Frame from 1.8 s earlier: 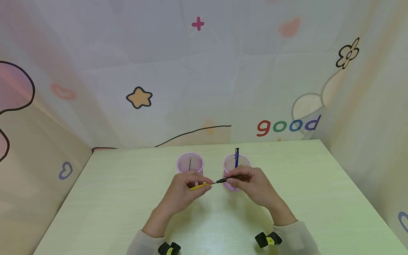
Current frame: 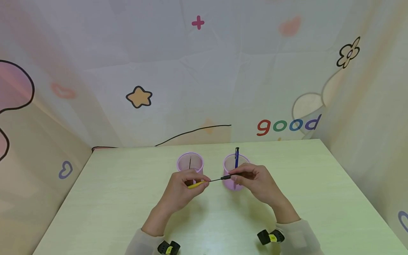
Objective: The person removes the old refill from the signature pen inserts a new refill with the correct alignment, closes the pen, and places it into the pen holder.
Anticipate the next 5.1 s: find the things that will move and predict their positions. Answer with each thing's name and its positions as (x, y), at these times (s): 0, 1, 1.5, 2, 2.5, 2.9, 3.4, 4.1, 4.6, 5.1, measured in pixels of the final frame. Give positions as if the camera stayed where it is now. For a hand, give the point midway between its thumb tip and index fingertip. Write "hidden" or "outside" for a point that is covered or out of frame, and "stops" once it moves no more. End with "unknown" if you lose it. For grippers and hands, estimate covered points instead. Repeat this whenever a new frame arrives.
black pen grip section: (228, 177) (232, 174) (233, 174) (231, 176) (232, 177) (231, 178) (231, 179) (234, 179) (236, 179) (237, 179)
right hand: (231, 174) (235, 171) (237, 171) (235, 172) (235, 173) (235, 174) (235, 174) (237, 175) (240, 175) (241, 176)

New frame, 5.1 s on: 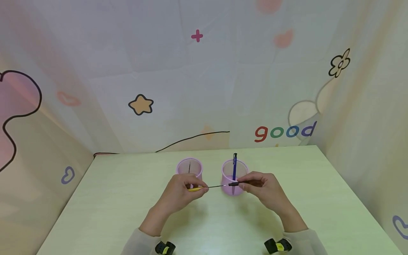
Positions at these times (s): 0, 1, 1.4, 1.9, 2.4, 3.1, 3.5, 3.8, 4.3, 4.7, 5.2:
black pen grip section: (235, 183) (241, 184) (242, 188) (236, 195) (232, 199) (229, 203) (227, 205) (226, 207) stops
right hand: (239, 180) (244, 180) (244, 184) (239, 191) (235, 195) (232, 197) (230, 199) (229, 201) (228, 202) stops

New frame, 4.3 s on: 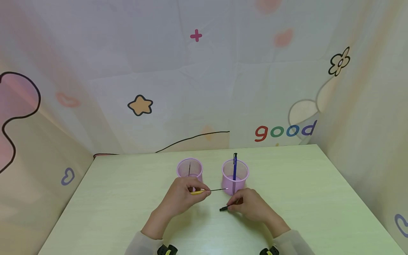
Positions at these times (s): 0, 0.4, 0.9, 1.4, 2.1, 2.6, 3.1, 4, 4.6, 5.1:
right hand: (228, 202) (229, 203) (229, 204) (228, 205) (228, 205) (230, 203) (230, 199) (229, 193) (225, 193) (224, 194)

